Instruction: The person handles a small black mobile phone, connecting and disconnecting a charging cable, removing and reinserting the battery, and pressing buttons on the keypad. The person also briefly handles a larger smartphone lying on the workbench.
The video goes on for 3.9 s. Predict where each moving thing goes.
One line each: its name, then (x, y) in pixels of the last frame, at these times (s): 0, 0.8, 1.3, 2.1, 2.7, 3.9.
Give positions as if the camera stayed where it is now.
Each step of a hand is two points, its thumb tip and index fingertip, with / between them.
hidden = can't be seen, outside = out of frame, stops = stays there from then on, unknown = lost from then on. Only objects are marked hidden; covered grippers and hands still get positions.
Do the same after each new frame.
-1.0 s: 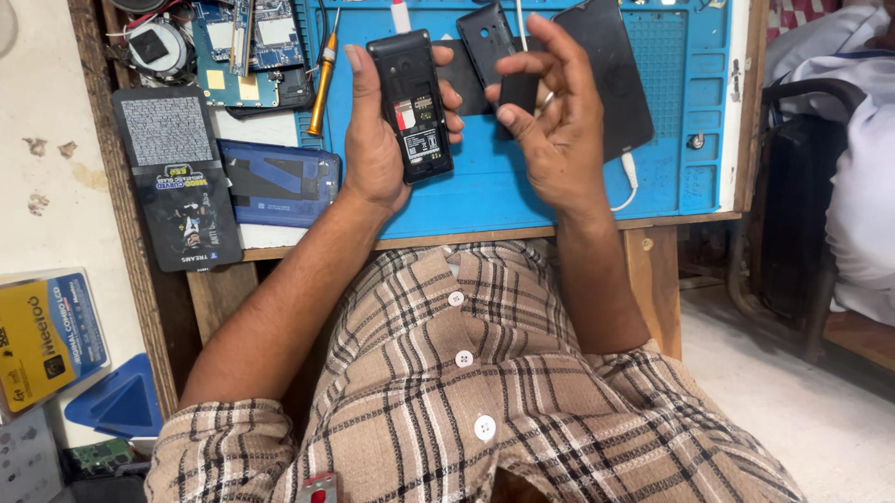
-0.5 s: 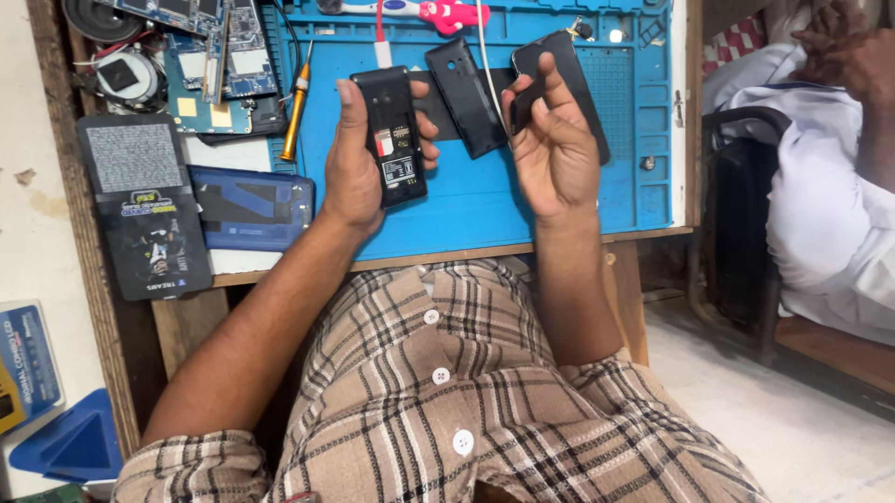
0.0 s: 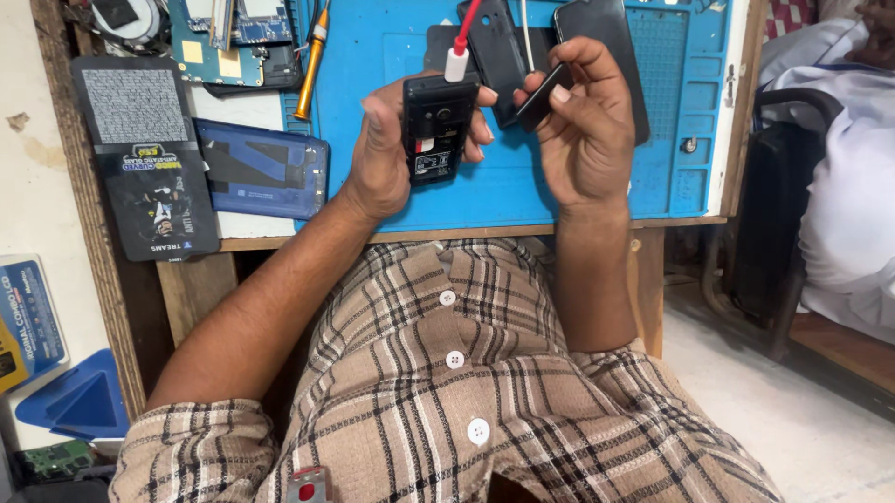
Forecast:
small black keypad phone: (438, 129) (415, 109) (419, 105) (438, 124) (412, 99) (453, 51)
black phone battery: (540, 96) (520, 120) (502, 115) (436, 165) (424, 145) hidden
red charging cable with white plug: (466, 28) hidden hidden (467, 0) outside outside
left hand: (362, 112)/(482, 100) (319, 71)/(459, 71) (352, 57)/(459, 51) (392, 78)/(473, 81) (354, 32)/(441, 39) (447, 56)/outside
right hand: (559, 90)/(566, 48) (531, 106)/(542, 77) (515, 97)/(531, 91) (451, 144)/(457, 140) (425, 184)/(428, 117) (461, 134)/(475, 62)

